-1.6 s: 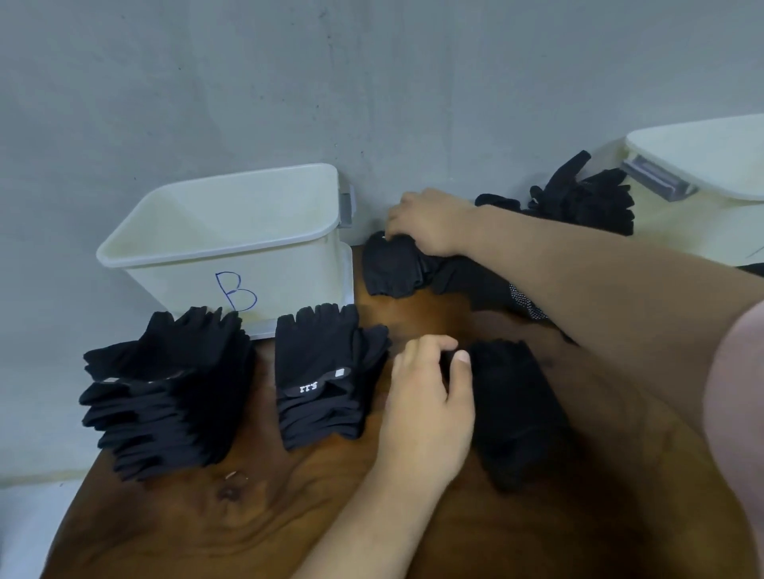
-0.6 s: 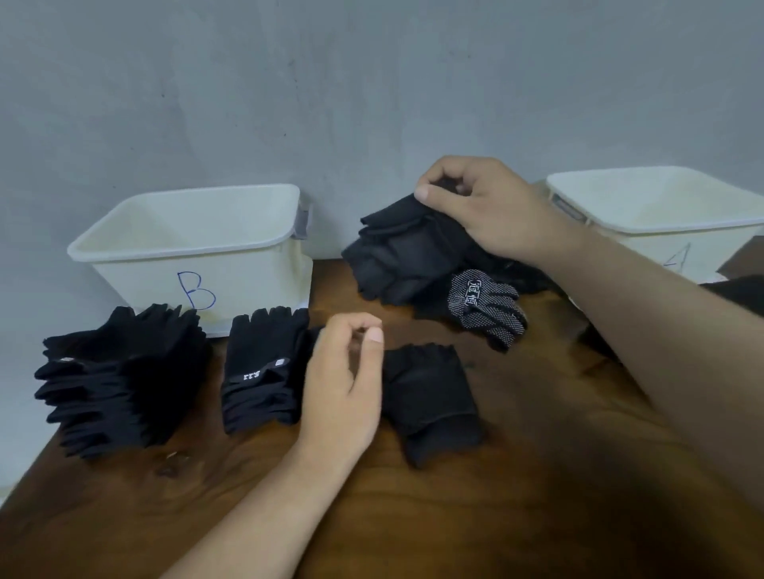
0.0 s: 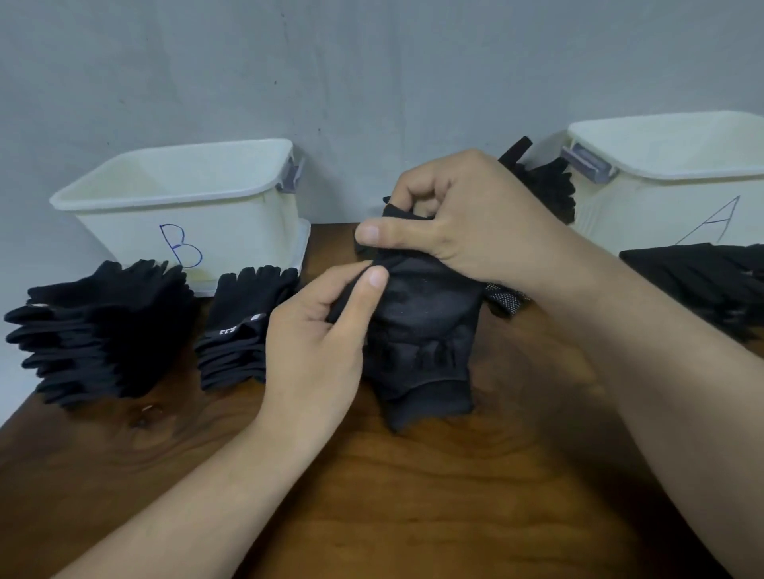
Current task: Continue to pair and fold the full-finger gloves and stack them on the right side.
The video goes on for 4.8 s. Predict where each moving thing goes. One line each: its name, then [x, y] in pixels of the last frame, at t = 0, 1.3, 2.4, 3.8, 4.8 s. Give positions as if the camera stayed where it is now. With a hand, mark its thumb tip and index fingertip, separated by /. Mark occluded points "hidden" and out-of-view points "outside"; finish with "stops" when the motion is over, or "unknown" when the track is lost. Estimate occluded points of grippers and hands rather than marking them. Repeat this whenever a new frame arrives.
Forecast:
black fingerless glove with 5.11 logo: [420, 304] [404, 267] [404, 254] [447, 339] [445, 343]
left hand: [377, 274]/[392, 261] [354, 292]/[370, 277] [392, 322]/[341, 268] [403, 358]/[399, 339] [380, 331]/[390, 328]
right hand: [358, 230]/[403, 240] [418, 246]/[405, 228] [421, 237]/[415, 218] [458, 392]/[446, 369] [465, 372]/[443, 380]

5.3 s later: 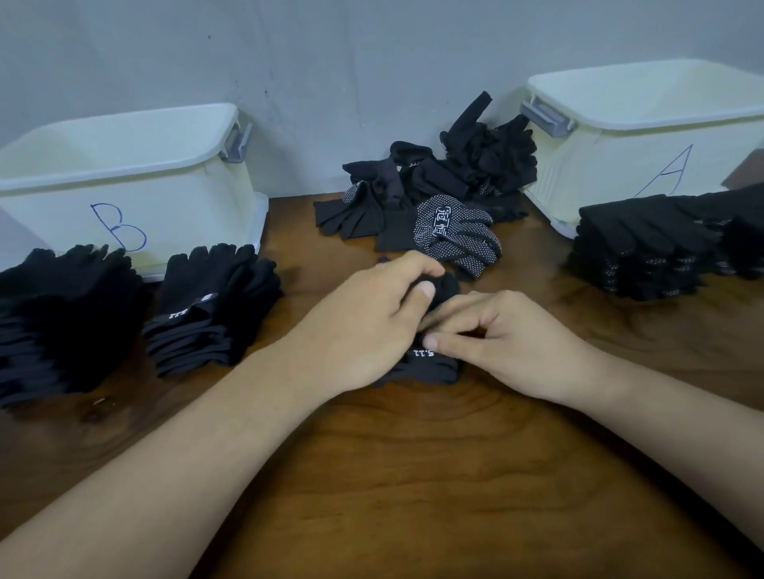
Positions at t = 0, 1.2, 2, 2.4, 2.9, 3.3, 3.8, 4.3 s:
black fingerless glove with 5.11 logo: [430, 320] [432, 322] [431, 330] [428, 323] [431, 317] [433, 315] [443, 281] [436, 268]
black fingerless glove: [420, 372] hidden hidden hidden hidden hidden [441, 344] [440, 334]
left hand: [426, 280]/[444, 263] [441, 321]/[417, 255] [446, 331]/[426, 270] [448, 334]/[407, 270] [450, 332]/[407, 264] [447, 328]/[395, 253] [343, 257]/[362, 252] [364, 264]/[370, 267]
right hand: [428, 340]/[422, 346] [456, 290]/[465, 299] [441, 302]/[426, 286] [443, 315]/[445, 269] [436, 292]/[454, 310] [439, 298]/[420, 281] [441, 317]/[446, 244] [439, 314]/[452, 214]

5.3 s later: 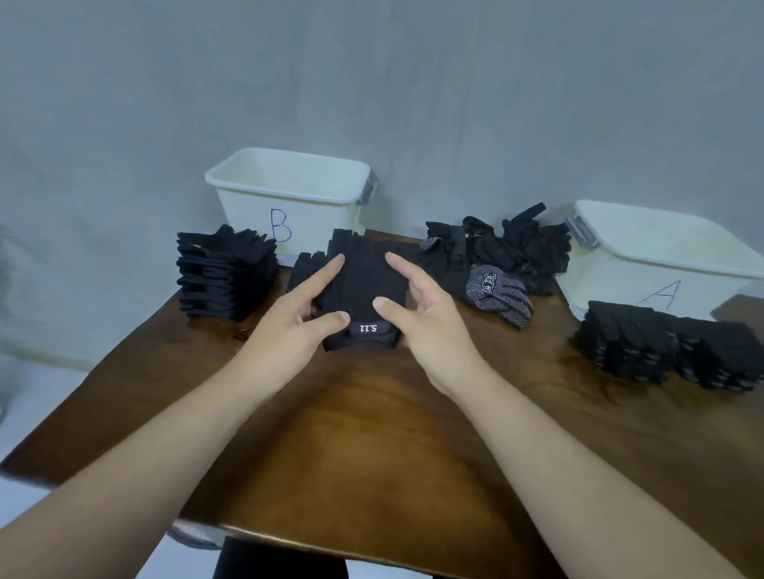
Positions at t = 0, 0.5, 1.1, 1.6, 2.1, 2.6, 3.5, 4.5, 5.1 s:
black fingerless glove with 5.11 logo: [363, 286] [330, 253] [325, 274] [334, 269] [321, 267] stops
black fingerless glove: [362, 339] [322, 278] hidden hidden hidden hidden hidden hidden hidden
black dotted full-finger glove: [492, 291] [492, 291] [492, 291] [492, 291] [492, 291] [492, 291] [453, 324] [434, 351] [429, 348]
left hand: [346, 314]/[346, 255] [299, 251]/[310, 225] [293, 273]/[303, 252] [313, 267]/[315, 247] [415, 300]/[416, 287] [449, 316]/[453, 291] [436, 334]/[441, 323] [456, 349]/[447, 308] [444, 338]/[430, 298]
right hand: [383, 307]/[391, 261] [338, 253]/[346, 232] [331, 272]/[341, 254] [375, 266]/[373, 257] [475, 308]/[473, 297] [472, 326]/[470, 313] [479, 315]/[484, 317] [462, 331]/[461, 324] [461, 333]/[461, 334]

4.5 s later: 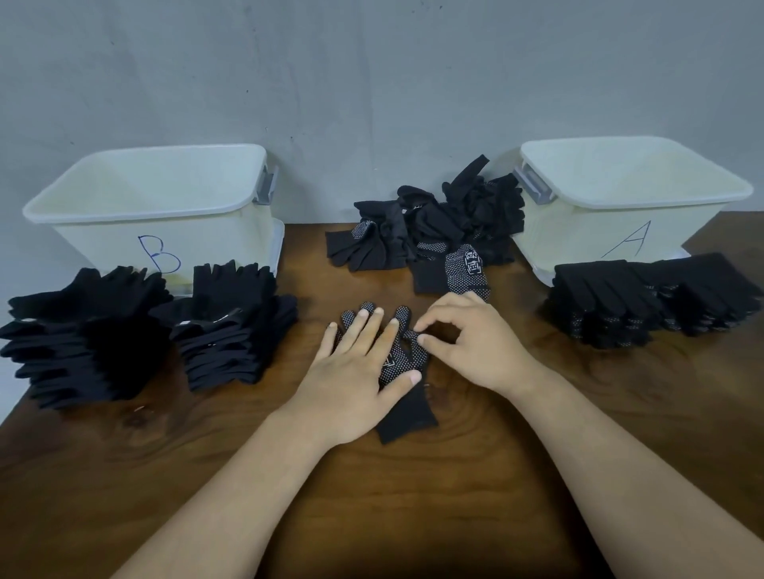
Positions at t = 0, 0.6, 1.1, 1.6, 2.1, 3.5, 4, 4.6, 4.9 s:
black dotted full-finger glove: [392, 364] [384, 360] [388, 365] [393, 373] [375, 392] stops
black dotted full-finger glove: [456, 272] [456, 272] [456, 272] [456, 272] [444, 305] [449, 281] stops
black dotted full-finger glove: [362, 245] [362, 245] [362, 245] [362, 245] [362, 245] [362, 203] [362, 208] [351, 287] [349, 285]
left hand: [414, 368]/[395, 313] [398, 354]/[373, 304] [422, 390]/[387, 311] [425, 395]/[401, 320] [432, 394]/[432, 336] [346, 299]/[355, 319] [343, 308]/[355, 306] [347, 321]/[357, 328] [346, 321]/[359, 323]
right hand: [419, 337]/[415, 328] [417, 341]/[418, 341] [410, 360]/[401, 323] [443, 313]/[439, 294] [473, 287]/[455, 273] [364, 160]/[371, 182] [352, 159]/[354, 178] [306, 276]/[306, 259] [313, 262]/[318, 261]

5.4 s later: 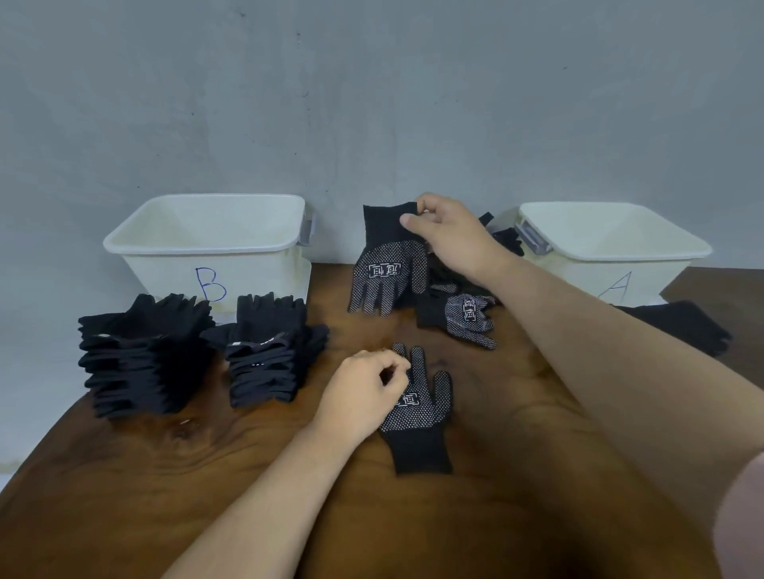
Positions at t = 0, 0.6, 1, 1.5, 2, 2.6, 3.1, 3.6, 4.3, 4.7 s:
black dotted full-finger glove: [389, 260] [407, 299] [413, 334] [418, 397] [414, 395] [410, 380] [410, 387] [410, 388] [409, 386] [409, 401]
left hand: [402, 367]/[411, 362] [368, 373]/[380, 377] [364, 360]/[372, 355] [365, 371]/[377, 381] [371, 366]/[379, 365] [386, 408]/[390, 360] [379, 392]/[389, 376] [370, 393]/[384, 376] [370, 383]/[386, 370] [366, 383]/[384, 371]
right hand: [400, 219]/[420, 229] [418, 260]/[436, 277] [431, 304]/[445, 322] [454, 379]/[435, 383] [427, 448]/[422, 425] [435, 399]/[422, 391] [430, 414]/[413, 404] [431, 411]/[420, 415] [437, 411]/[446, 424] [430, 428]/[422, 433]

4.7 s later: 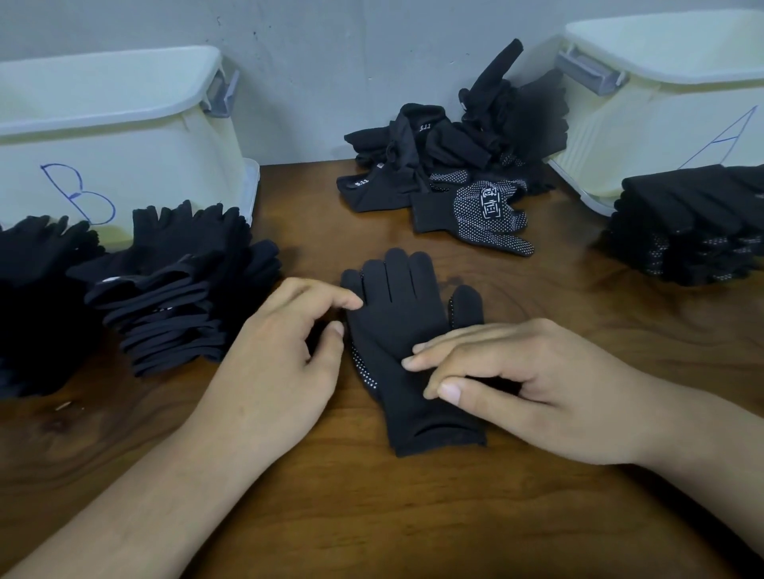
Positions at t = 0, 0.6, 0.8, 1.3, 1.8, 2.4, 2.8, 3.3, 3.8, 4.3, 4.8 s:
black dotted full-finger glove: [370, 374] [370, 374] [370, 374] [370, 374] [370, 374] [370, 374] hidden hidden hidden hidden [421, 380]
black dotted full-finger glove: [408, 344] [419, 351] [419, 351] [419, 351] [403, 339] [404, 343] [406, 352] [424, 361] [425, 359] [410, 347] [407, 331]
left hand: [339, 322]/[366, 301] [391, 366]/[378, 379] [393, 368]/[378, 380] [364, 348]/[380, 350] [361, 380]/[381, 361] [368, 388]/[368, 387] [387, 380]/[381, 370] [411, 324]/[405, 267] [417, 324]/[395, 253] [386, 393]/[397, 396] [398, 380]/[408, 365]
right hand: [445, 384]/[432, 392] [480, 296]/[467, 275] [468, 298]/[460, 283] [464, 296]/[453, 282] [427, 415]/[428, 410] [445, 406]/[471, 413] [423, 402]/[420, 380] [423, 408]/[407, 289] [458, 339]/[419, 298] [439, 431]/[435, 416] [436, 399]/[417, 348]

